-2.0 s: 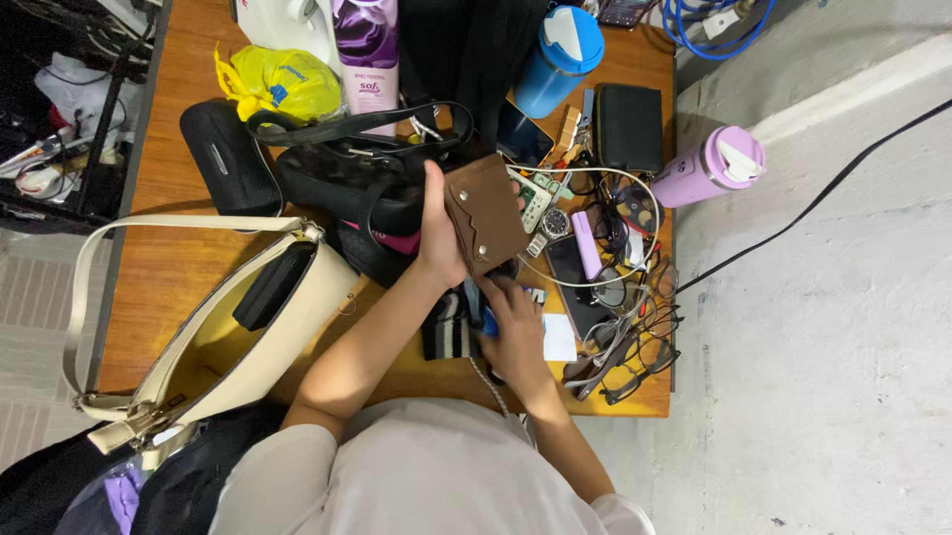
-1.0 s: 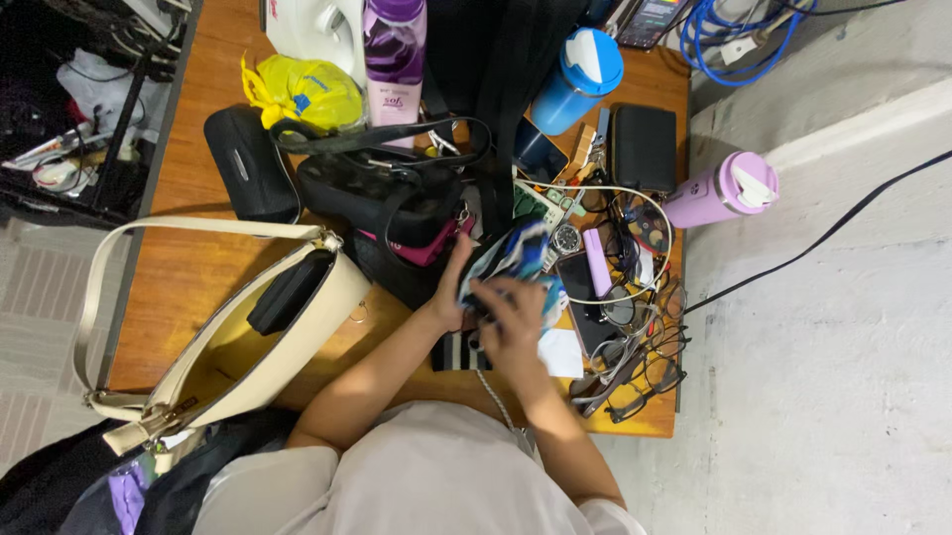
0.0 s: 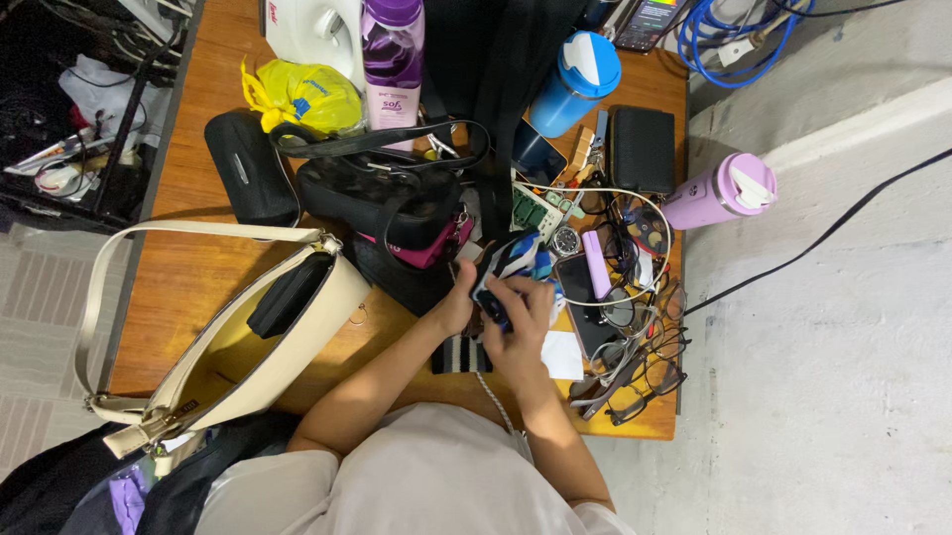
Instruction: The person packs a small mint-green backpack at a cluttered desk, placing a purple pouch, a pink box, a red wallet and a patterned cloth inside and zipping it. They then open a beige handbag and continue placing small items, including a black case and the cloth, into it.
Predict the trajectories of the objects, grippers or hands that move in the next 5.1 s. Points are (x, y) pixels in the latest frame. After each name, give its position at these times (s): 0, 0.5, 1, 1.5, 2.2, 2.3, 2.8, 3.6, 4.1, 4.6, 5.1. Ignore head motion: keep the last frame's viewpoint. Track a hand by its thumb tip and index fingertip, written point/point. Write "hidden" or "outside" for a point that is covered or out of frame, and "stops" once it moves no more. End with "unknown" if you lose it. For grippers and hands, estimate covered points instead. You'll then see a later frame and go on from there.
brown leather wallet: (485, 275) (490, 253) (493, 281) (487, 271) (492, 277) (491, 266) (486, 259) (479, 249) (486, 260) (492, 262) (501, 272)
blue patterned cloth: (519, 272) (517, 274) (523, 304) (525, 305) (510, 301) (511, 300) (511, 293) (490, 318) (514, 307) (512, 322) (504, 328)
left hand: (462, 259)/(518, 248) (460, 249)/(513, 236) (481, 244)/(488, 224) (479, 244)/(497, 222) (470, 250)/(518, 226) (464, 248)/(519, 225) (482, 263)/(519, 236) (425, 229)/(482, 208) (437, 228)/(511, 228) (443, 232)/(511, 233) (492, 244)/(493, 227)
right hand: (497, 307)/(499, 278) (493, 317)/(494, 283) (521, 297)/(532, 274) (562, 295)/(575, 273) (518, 293)/(517, 261) (510, 310)/(498, 274) (513, 286)/(512, 261) (488, 329)/(485, 299) (521, 317)/(517, 292) (528, 308)/(535, 288) (518, 330)/(521, 305)

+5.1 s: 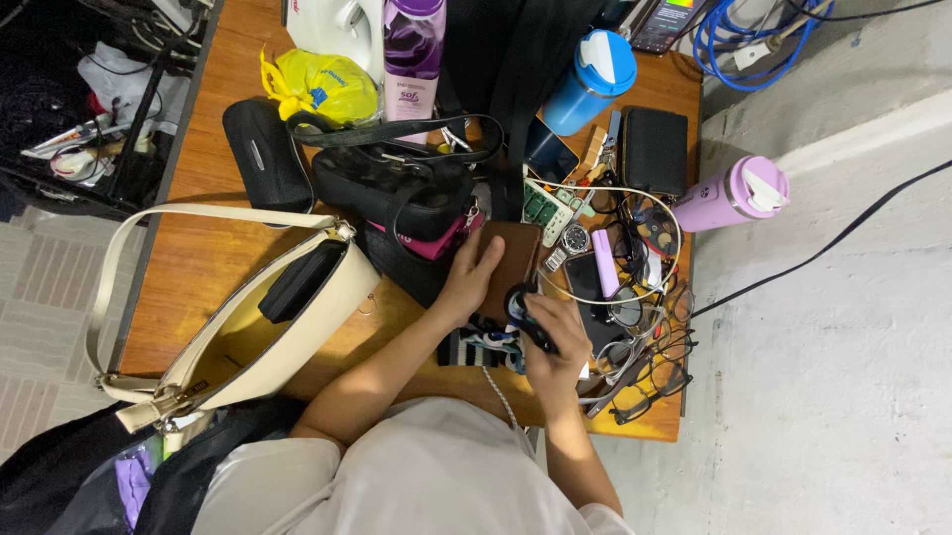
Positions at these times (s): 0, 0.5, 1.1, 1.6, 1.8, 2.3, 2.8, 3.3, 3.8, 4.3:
brown leather wallet: (507, 269) (509, 274) (506, 286) (508, 288) (504, 288) (506, 286) (505, 299) (512, 310) (502, 329) (495, 337)
blue patterned cloth: (510, 324) (511, 318) (548, 298) (540, 303) (526, 311) (522, 313) (538, 331) (552, 355) (547, 368) (550, 363)
left hand: (500, 240)/(501, 225) (502, 250)/(500, 229) (511, 284)/(542, 256) (502, 300)/(544, 262) (500, 293)/(545, 257) (501, 307)/(542, 253) (498, 299)/(546, 268) (509, 294)/(545, 284) (529, 318)/(551, 286) (535, 345)/(545, 258)
right hand: (524, 326)/(527, 301) (519, 313)/(527, 298) (581, 284)/(586, 264) (562, 278)/(573, 260) (541, 296)/(552, 273) (531, 309)/(537, 288) (541, 317)/(551, 296) (572, 294)/(577, 275) (532, 311)/(532, 292) (531, 317)/(539, 298)

